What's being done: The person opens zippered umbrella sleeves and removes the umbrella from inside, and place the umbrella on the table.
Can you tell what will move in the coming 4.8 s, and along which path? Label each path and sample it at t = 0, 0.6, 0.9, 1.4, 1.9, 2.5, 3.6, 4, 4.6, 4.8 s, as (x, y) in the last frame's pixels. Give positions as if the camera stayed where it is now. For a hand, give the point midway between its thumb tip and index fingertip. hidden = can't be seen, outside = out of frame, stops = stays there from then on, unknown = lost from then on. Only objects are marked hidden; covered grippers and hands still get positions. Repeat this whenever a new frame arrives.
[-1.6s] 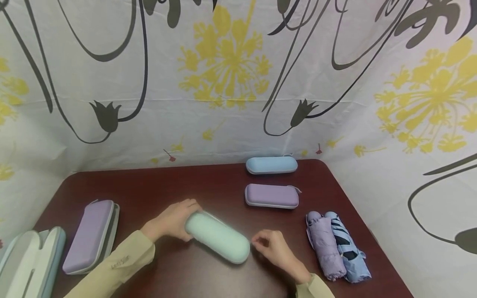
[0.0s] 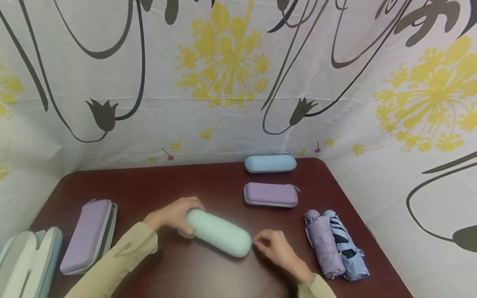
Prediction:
left hand: (203, 223) (202, 225) (201, 227) (200, 229) (200, 229) (197, 229) (196, 230) (195, 218) (206, 201) (207, 201)
right hand: (259, 242) (260, 246) (259, 245) (250, 247) (241, 245) (230, 245) (235, 225) (239, 237) (223, 257) (221, 255)

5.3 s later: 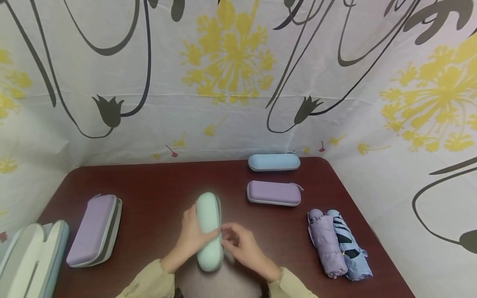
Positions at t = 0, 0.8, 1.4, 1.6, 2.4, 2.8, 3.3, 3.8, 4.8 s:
mint green zippered case: (209, 232) (204, 233) (205, 232) (205, 231) (204, 232) (199, 231) (177, 225) (154, 220) (139, 219)
mint green folded umbrella: hidden (213, 231) (215, 230) (216, 230) (219, 228) (222, 227) (260, 237) (296, 245) (310, 244)
lavender folded umbrella: (328, 243) (328, 243) (328, 243) (328, 243) (328, 243) (328, 243) (328, 243) (328, 243) (340, 242)
blue and black folded umbrella: (350, 245) (350, 245) (350, 245) (350, 245) (350, 245) (350, 245) (350, 245) (350, 245) (359, 246)
left hand: (212, 216) (205, 225) (199, 223) (200, 223) (201, 224) (196, 224) (169, 220) (146, 215) (135, 215)
right hand: (225, 235) (225, 234) (220, 221) (219, 223) (221, 219) (226, 217) (263, 226) (301, 234) (315, 235)

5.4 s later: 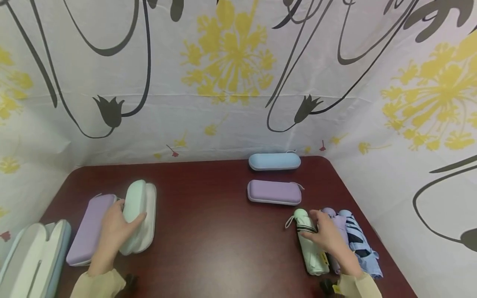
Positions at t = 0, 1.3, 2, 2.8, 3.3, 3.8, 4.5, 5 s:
purple zippered case: (274, 192) (274, 192) (272, 193) (239, 206) (221, 220) (213, 228) stops
left hand: (140, 209) (250, 185) (256, 189) (221, 205) (201, 219) (193, 225) (202, 227) (195, 227)
right hand: (310, 224) (301, 191) (296, 191) (265, 204) (248, 219) (244, 221) (242, 215) (240, 216)

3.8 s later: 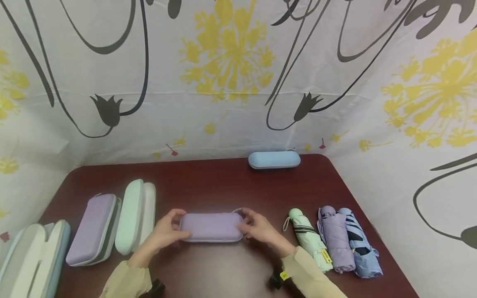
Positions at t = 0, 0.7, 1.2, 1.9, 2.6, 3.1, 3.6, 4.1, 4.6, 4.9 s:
left hand: (192, 225) (201, 226) (194, 226) (194, 226) (195, 227) (196, 228) (198, 229) (203, 233) (207, 234) (210, 236)
right hand: (243, 220) (241, 214) (240, 215) (242, 215) (248, 215) (251, 221) (249, 224) (241, 224) (235, 229) (232, 232)

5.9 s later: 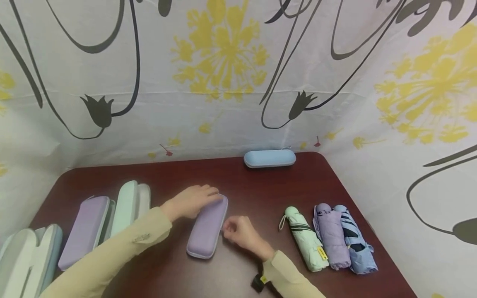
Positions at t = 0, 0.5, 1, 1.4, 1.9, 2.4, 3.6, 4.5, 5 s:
left hand: (215, 202) (221, 208) (212, 207) (208, 209) (205, 211) (203, 214) (203, 220) (201, 225) (197, 227)
right hand: (229, 232) (229, 233) (230, 229) (233, 229) (236, 230) (243, 233) (254, 234) stops

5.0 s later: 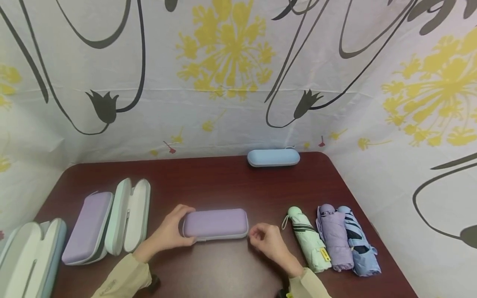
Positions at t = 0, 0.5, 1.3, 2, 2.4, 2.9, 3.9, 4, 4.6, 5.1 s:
purple zippered case: (215, 224) (215, 224) (215, 225) (215, 224) (213, 226) (216, 223) (212, 228) (212, 227) (210, 227) (202, 226)
left hand: (199, 225) (199, 226) (199, 226) (199, 226) (198, 226) (197, 212) (213, 215) (216, 222) (211, 226) (196, 229)
right hand: (256, 237) (248, 240) (228, 243) (216, 246) (228, 223) (238, 226) (234, 230) (233, 229) (228, 228) (216, 222)

